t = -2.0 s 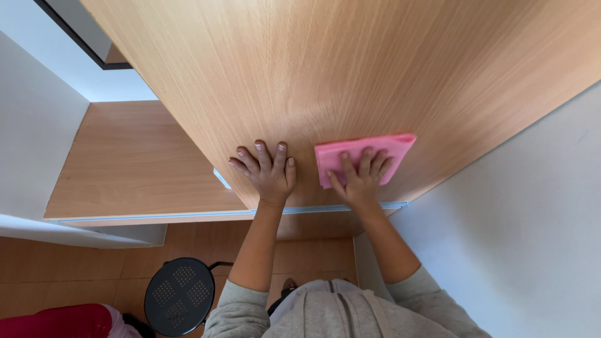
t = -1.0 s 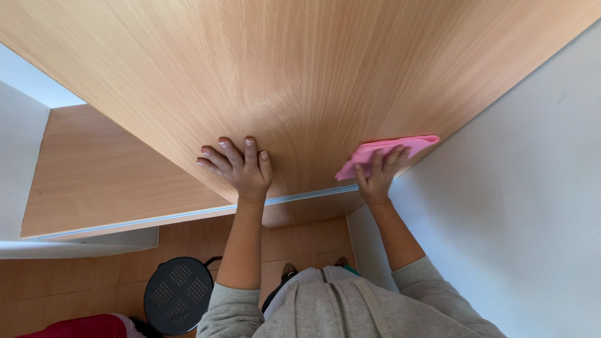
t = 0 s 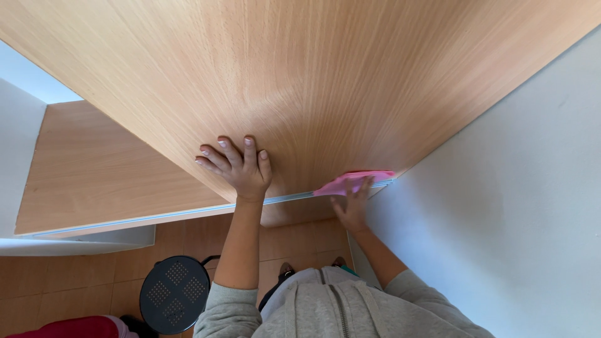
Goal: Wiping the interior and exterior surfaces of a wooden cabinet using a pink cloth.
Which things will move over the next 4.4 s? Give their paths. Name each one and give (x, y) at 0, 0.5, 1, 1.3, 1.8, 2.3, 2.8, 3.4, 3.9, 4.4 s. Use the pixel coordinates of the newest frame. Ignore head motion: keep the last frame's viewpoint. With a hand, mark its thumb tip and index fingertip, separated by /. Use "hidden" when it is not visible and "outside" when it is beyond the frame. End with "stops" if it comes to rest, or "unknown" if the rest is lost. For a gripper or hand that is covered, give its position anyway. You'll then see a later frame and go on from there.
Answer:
folded pink cloth: (352, 182) (349, 180) (335, 165) (359, 140) (363, 141) (344, 149) (331, 147) (354, 119) (360, 123) (324, 102)
left hand: (262, 149)/(250, 133) (261, 149)/(249, 132) (260, 150)/(249, 134) (261, 150)/(249, 134) (261, 151)/(251, 133) (261, 151)/(251, 133) (262, 150)/(252, 133) (261, 152)/(252, 134) (260, 150)/(249, 134) (320, 157)/(323, 124)
right hand: (333, 195)/(351, 173) (327, 196)/(345, 171) (307, 186)/(311, 163) (316, 157)/(325, 134) (321, 153)/(338, 129) (313, 159)/(321, 139) (303, 161)/(306, 141) (309, 143)/(319, 117) (314, 142)/(335, 113) (331, 135)/(343, 101)

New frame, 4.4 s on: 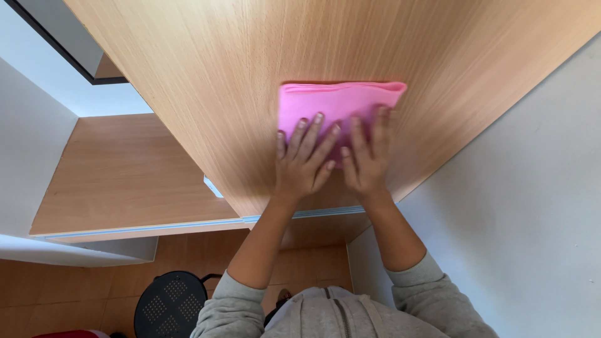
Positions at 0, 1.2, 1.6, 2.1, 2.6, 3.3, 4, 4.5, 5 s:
folded pink cloth: (338, 116) (278, 175) (270, 190) (266, 199) (273, 191) (297, 164) (266, 108) (282, 120) (355, 145)
left hand: (332, 164)/(336, 135) (300, 184)/(289, 166) (291, 197)/(280, 182) (286, 206)/(275, 193) (293, 198)/(284, 184) (312, 176)/(309, 158) (309, 134)/(296, 107) (316, 142)/(304, 117) (271, 189)/(254, 170)
right hand: (342, 146)/(354, 116) (359, 144)/(381, 120) (359, 145)/(381, 121) (360, 145)/(384, 122) (359, 146)/(382, 122) (358, 143)/(379, 119) (360, 145)/(376, 122) (350, 159)/(372, 134) (329, 161)/(357, 135)

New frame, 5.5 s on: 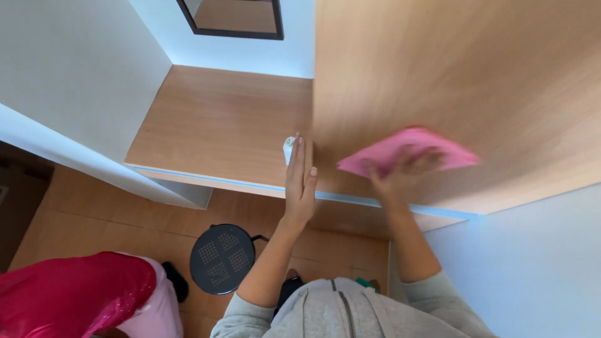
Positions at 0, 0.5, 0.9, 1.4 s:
folded pink cloth: (407, 153) (351, 140) (338, 167) (342, 173)
left hand: (314, 169)/(304, 140) (237, 179)/(233, 159) (222, 196)/(221, 181) (292, 174)/(283, 154)
right hand: (367, 157)/(412, 139) (316, 146)/(347, 127) (315, 176)/(322, 158) (317, 181)/(319, 167)

